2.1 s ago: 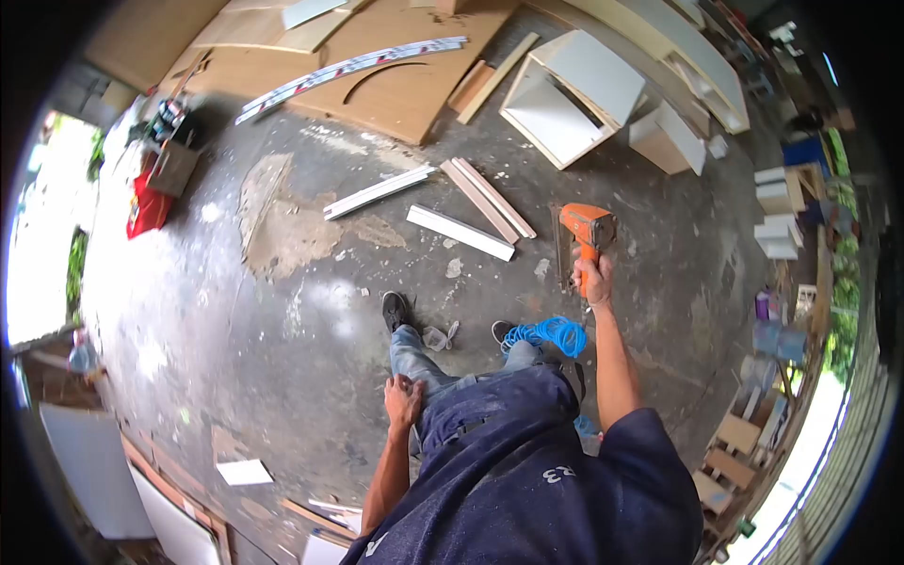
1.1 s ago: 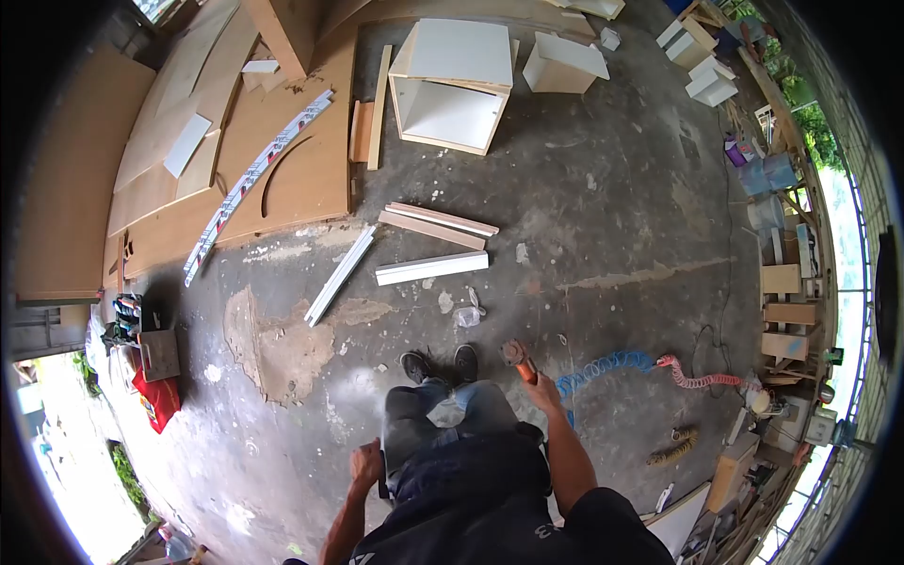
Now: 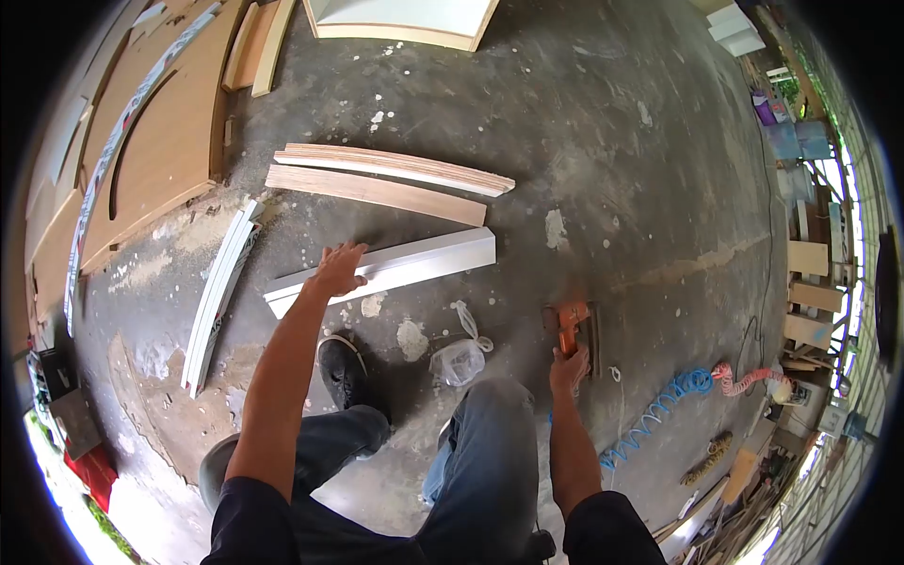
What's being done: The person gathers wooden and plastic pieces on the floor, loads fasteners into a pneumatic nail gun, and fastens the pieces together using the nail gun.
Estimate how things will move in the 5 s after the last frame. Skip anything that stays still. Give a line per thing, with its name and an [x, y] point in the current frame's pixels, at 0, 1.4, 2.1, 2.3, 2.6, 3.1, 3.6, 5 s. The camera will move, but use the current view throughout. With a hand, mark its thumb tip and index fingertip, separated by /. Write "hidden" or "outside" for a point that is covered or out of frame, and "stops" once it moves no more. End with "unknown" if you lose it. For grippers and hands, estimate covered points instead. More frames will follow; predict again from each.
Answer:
white trim strip with wooden backing: [384, 267] [371, 282] stops
blue coiled air hose: [654, 414] [653, 416] [653, 416] [653, 416] [653, 416] [653, 416] [653, 416] [622, 442]
left hand: [362, 286]/[364, 247] [361, 301]/[357, 270] [401, 286]/[397, 254] [403, 284]/[402, 251] [404, 286]/[403, 247] [403, 282]/[406, 251] stops
right hand: [556, 347]/[575, 342] [478, 251]/[482, 250] [474, 248]/[477, 245] [474, 248]/[476, 246] [475, 246]/[475, 248] [479, 246]/[478, 246] [471, 252]/[475, 252] [559, 327]/[567, 319]

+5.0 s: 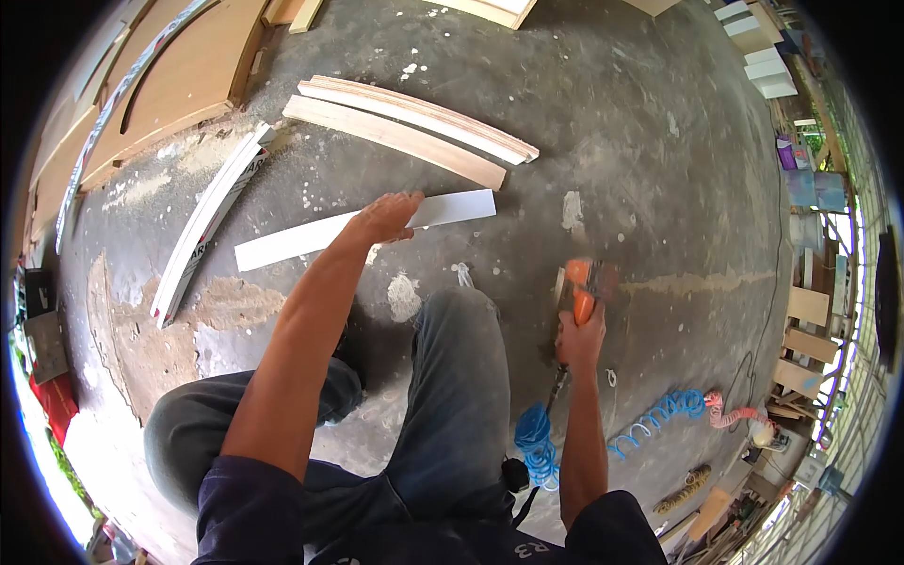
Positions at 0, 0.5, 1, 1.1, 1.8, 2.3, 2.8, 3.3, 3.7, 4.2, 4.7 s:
orange pneumatic nail gun: [582, 292] [518, 226] [515, 227] [516, 227] [530, 229] [531, 228] [557, 311] [555, 289] [540, 232] stops
white trim strip with wooden backing: [366, 225] [365, 223] [364, 222] [365, 222] [363, 223] [362, 222] [358, 223] [420, 220] stops
blue coiled air hose: [619, 444] [619, 421] [619, 422] [620, 422] [623, 420] [624, 421] [608, 433] [609, 435] [617, 427] stops
left hand: [407, 234]/[412, 203] [407, 233]/[414, 203] [407, 234]/[413, 203] [409, 235]/[414, 203] [407, 234]/[414, 203] [406, 235]/[415, 202] [355, 246]/[361, 209] [427, 239]/[440, 201] stops
right hand: [568, 303]/[577, 297] [510, 254]/[511, 248] [508, 252]/[510, 258] [509, 252]/[511, 258] [521, 250]/[523, 254] [523, 252]/[525, 254] [542, 328]/[544, 325] [539, 306]/[543, 310] [527, 252]/[532, 257] [522, 254]/[525, 258] [521, 254]/[523, 260]

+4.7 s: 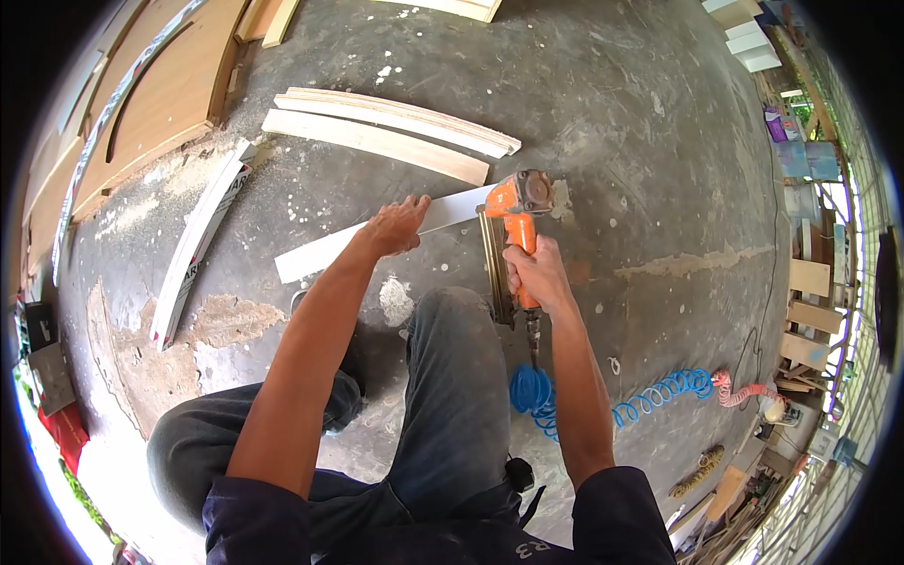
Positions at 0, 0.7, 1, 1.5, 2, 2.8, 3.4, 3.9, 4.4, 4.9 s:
orange pneumatic nail gun: [518, 226] [510, 227] [514, 238] [485, 234] [479, 233] [473, 233] [485, 240] [480, 233] [474, 232] [473, 231]
white trim strip with wooden backing: [403, 222] [402, 223] [394, 226] [422, 218] [422, 219] [421, 219] [416, 220] [446, 208] stops
left hand: [411, 242]/[422, 201] [411, 241]/[420, 200] [374, 255]/[377, 217] [407, 246]/[407, 214] [408, 246]/[408, 214] [409, 247]/[407, 214] [345, 273]/[338, 243] [384, 253]/[380, 216] stops
right hand: [509, 249]/[512, 255] [504, 252]/[507, 258] [504, 263]/[506, 260] [479, 264]/[483, 263] [474, 262]/[479, 262] [472, 260]/[472, 260] [479, 270]/[478, 260] [476, 262]/[482, 266] [471, 260]/[479, 263] [470, 260]/[470, 256]

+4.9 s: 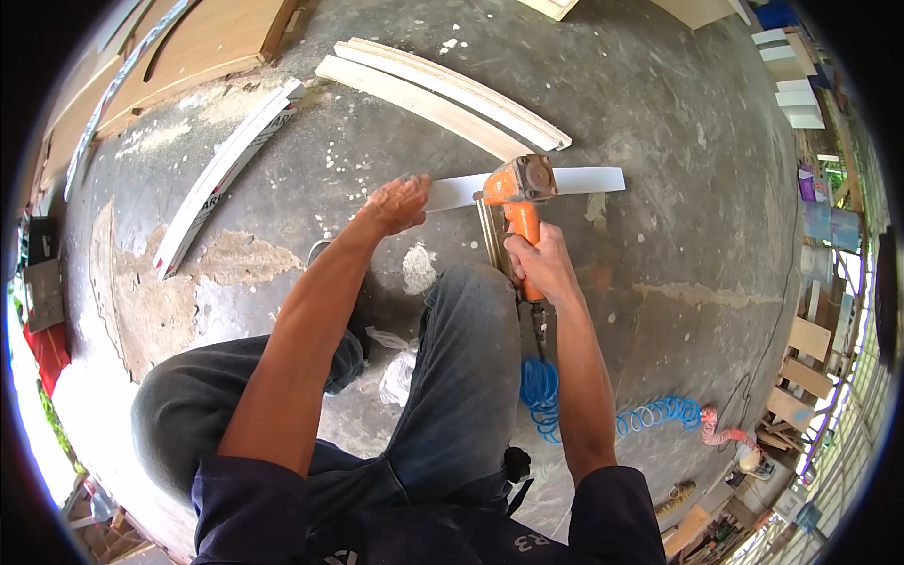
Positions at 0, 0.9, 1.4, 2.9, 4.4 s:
orange pneumatic nail gun: [518, 212] [523, 218] [514, 217] [480, 212] [558, 259]
white trim strip with wooden backing: [489, 188] [485, 188] [512, 186] stops
left hand: [418, 219]/[422, 182] [392, 222]/[388, 187] [433, 213]/[430, 182] [431, 214]/[427, 179] [444, 211]/[440, 174]
right hand: [510, 240]/[511, 236] [511, 245]/[511, 234] [504, 247]/[505, 239] [480, 243]/[486, 241] [539, 278]/[554, 262]

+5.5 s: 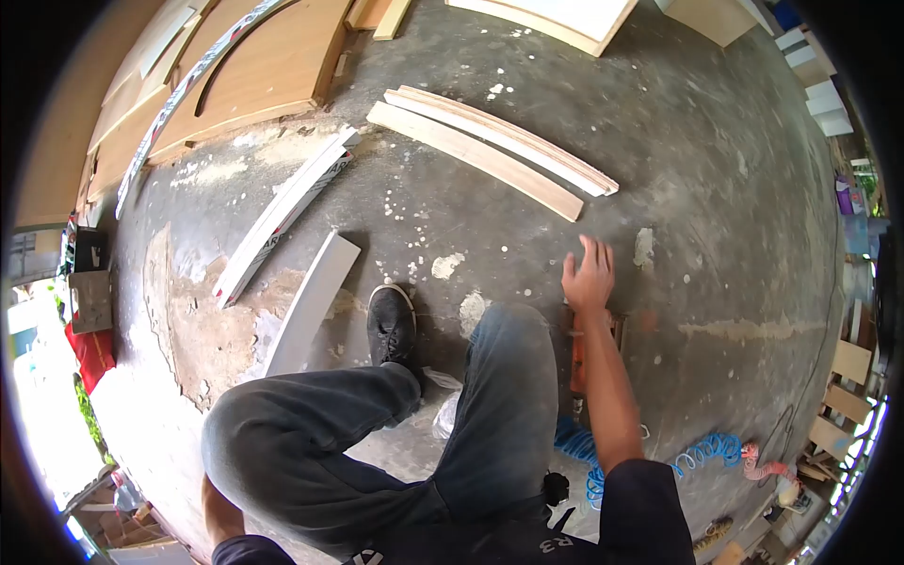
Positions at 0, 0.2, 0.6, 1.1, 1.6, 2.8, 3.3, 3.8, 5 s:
white trim strip with wooden backing: [307, 314] [321, 301] stops
wooden strip with white face: [479, 155] [458, 146] [459, 157] [500, 209] [472, 274] [524, 271] [510, 273] [505, 275] [512, 269]
white plastic trim strip: [281, 209] [281, 209] [281, 209] [293, 210] [350, 185] [508, 247] [495, 251] stops
left hand: [254, 424]/[253, 413] [254, 407]/[251, 399] [266, 269]/[254, 241] [270, 260]/[265, 238] [285, 242]/[289, 211] [490, 274]/[503, 234] [478, 275]/[493, 238] [478, 278]/[492, 240] [490, 273]/[505, 234]
right hand: [574, 255]/[584, 238] [539, 212]/[549, 184] [541, 221]/[549, 194] [569, 272]/[590, 262] [564, 284]/[572, 273] [627, 260]/[626, 258] [619, 262]/[616, 261] stops

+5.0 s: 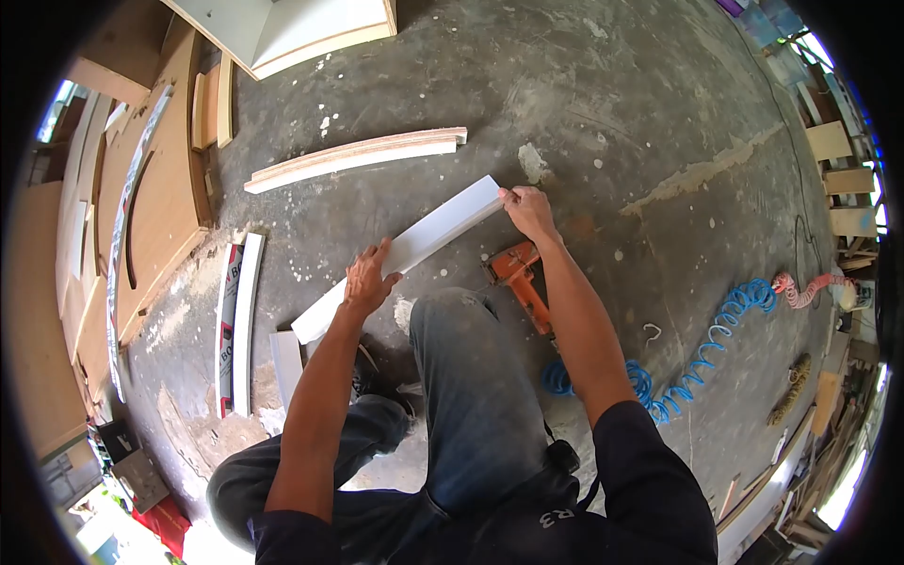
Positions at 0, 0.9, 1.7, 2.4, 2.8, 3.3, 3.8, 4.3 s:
left hand: [397, 279]/[387, 239] [386, 273]/[376, 234] [394, 273]/[387, 236] [396, 273]/[386, 238] [392, 270]/[384, 239] [424, 254]/[412, 221] [471, 225]/[469, 192] [472, 227]/[468, 192]

